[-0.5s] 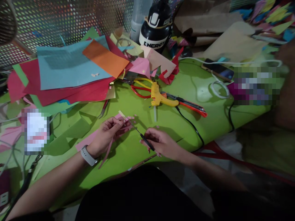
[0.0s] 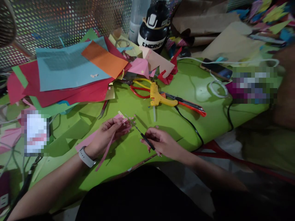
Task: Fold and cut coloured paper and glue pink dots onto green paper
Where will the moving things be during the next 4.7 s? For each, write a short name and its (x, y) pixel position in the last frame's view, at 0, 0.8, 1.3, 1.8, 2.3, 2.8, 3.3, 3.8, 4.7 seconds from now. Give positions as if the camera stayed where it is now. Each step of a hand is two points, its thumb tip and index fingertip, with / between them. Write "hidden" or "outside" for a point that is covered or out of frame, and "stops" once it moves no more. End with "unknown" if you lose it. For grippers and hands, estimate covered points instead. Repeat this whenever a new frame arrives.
thin pink paper strip: (110, 142) (106, 148) (106, 148) (109, 143) stops
left hand: (125, 121)/(125, 122) (125, 126)/(128, 123) (125, 127)/(127, 126) (127, 126)/(129, 124) (124, 125)/(128, 122) stops
right hand: (138, 142)/(147, 141) (139, 147)/(149, 144) (139, 149)/(149, 145) (141, 144)/(150, 143) (140, 146)/(151, 144) (141, 148)/(149, 146) (141, 148)/(149, 145) (142, 144)/(150, 145) (141, 150)/(150, 146)

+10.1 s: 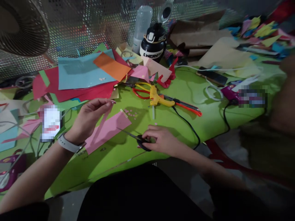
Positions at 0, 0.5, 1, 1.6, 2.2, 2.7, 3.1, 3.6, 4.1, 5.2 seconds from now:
black-handled scissors: (138, 138) (129, 140) (129, 144) stops
thin pink paper strip: (102, 122) (89, 113) (116, 107) (129, 95) stops
metal tweezers: (109, 107) (109, 107) (109, 107) (109, 107) (109, 107) (109, 107) (109, 107) (106, 114) (104, 150) (104, 150)
yellow hot glue gun: (156, 98) (156, 98) (156, 98) (156, 98) (156, 98) (156, 98) (156, 98) (156, 98) (156, 98) (104, 126)
folded green paper: (79, 127) (79, 127) (79, 127) (79, 127) (79, 127) (79, 127) (79, 127) (79, 127) (79, 127) (88, 123)
left hand: (113, 103)/(110, 103) (93, 100)/(92, 100) (104, 124)/(106, 118) (99, 143)/(105, 138) (99, 143)/(103, 139) (99, 142)/(104, 138) (100, 145)/(105, 142) (98, 150)/(106, 144) (58, 139)/(64, 134) (74, 141)/(74, 140)
right hand: (141, 144)/(144, 141) (135, 141)/(135, 138) (123, 105)/(124, 108) (175, 88)/(171, 88) (177, 95)/(173, 93) (180, 98)/(178, 97) (135, 105)/(130, 107) (109, 109)/(104, 113) (144, 109)/(133, 105) unknown

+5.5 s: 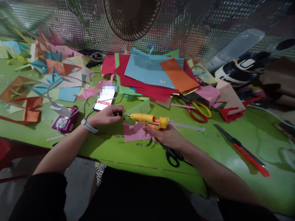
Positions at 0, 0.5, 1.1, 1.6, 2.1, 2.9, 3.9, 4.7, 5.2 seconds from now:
yellow hot glue gun: (148, 120) (148, 120) (149, 121) (148, 121) (148, 121) (148, 122) (148, 123) (221, 125) (211, 121)
left hand: (125, 119)/(124, 119) (125, 120)/(125, 119) (124, 120)/(124, 120) (124, 120)/(124, 120) (124, 120)/(124, 120) (124, 120)/(124, 120) (124, 120)/(124, 120) (123, 115)/(123, 112) (123, 116)/(123, 112)
right hand: (141, 127)/(141, 132) (140, 129)/(143, 134) (140, 129)/(138, 130) (141, 129)/(137, 129) (141, 130)/(138, 129) (141, 131)/(137, 130) (142, 131)/(142, 133) (220, 133)/(222, 127) (212, 130)/(210, 120)

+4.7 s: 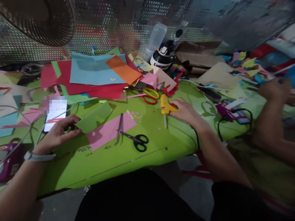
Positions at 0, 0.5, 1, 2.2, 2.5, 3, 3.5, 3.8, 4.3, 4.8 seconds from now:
metal tweezers: (120, 128) (120, 128) (115, 131) (142, 122) (143, 119) (144, 116) (153, 105) stops
yellow hot glue gun: (166, 106) (157, 106) (155, 98) stops
right hand: (168, 112)/(167, 107) (161, 112)/(157, 105) (121, 126)/(118, 127) (134, 124)/(129, 124) (133, 125)/(131, 124) (134, 117)/(131, 117) (142, 108)/(142, 107) (143, 106)/(143, 105) (141, 105)/(144, 105) (141, 105)/(144, 106)

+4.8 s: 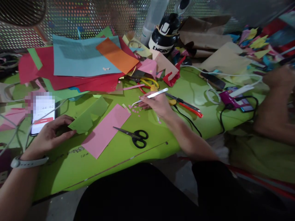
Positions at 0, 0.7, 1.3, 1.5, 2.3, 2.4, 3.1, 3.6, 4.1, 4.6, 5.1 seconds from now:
metal tweezers: (151, 96) (151, 95) (149, 99) (149, 101) (149, 103) (149, 102) (107, 116) (101, 115) (99, 112) (98, 113) (97, 115)
folded green paper: (88, 115) (89, 116) (89, 116) (89, 116) (89, 116) (89, 117) (88, 123) (85, 120) (82, 119) (82, 119) (82, 122)
tiny pink paper dot: hidden hidden hidden hidden (132, 108) (132, 107) (80, 131) (78, 130) (76, 128) (74, 129) (73, 131)
left hand: (74, 131)/(73, 129) (74, 132)/(73, 129) (74, 133)/(73, 130) (74, 133)/(74, 130) (74, 132)/(74, 130) (74, 132)/(74, 129) (76, 138)/(75, 135) (73, 135)/(73, 132) stops
right hand: (138, 98)/(142, 99) (139, 98)/(141, 98) (136, 104)/(139, 102) (135, 106)/(138, 104) (135, 108)/(137, 107) (136, 106)/(138, 106) (91, 126)/(94, 123) (86, 124)/(90, 119) (87, 117)/(94, 114) (86, 117)/(93, 115) (85, 121)/(91, 117)

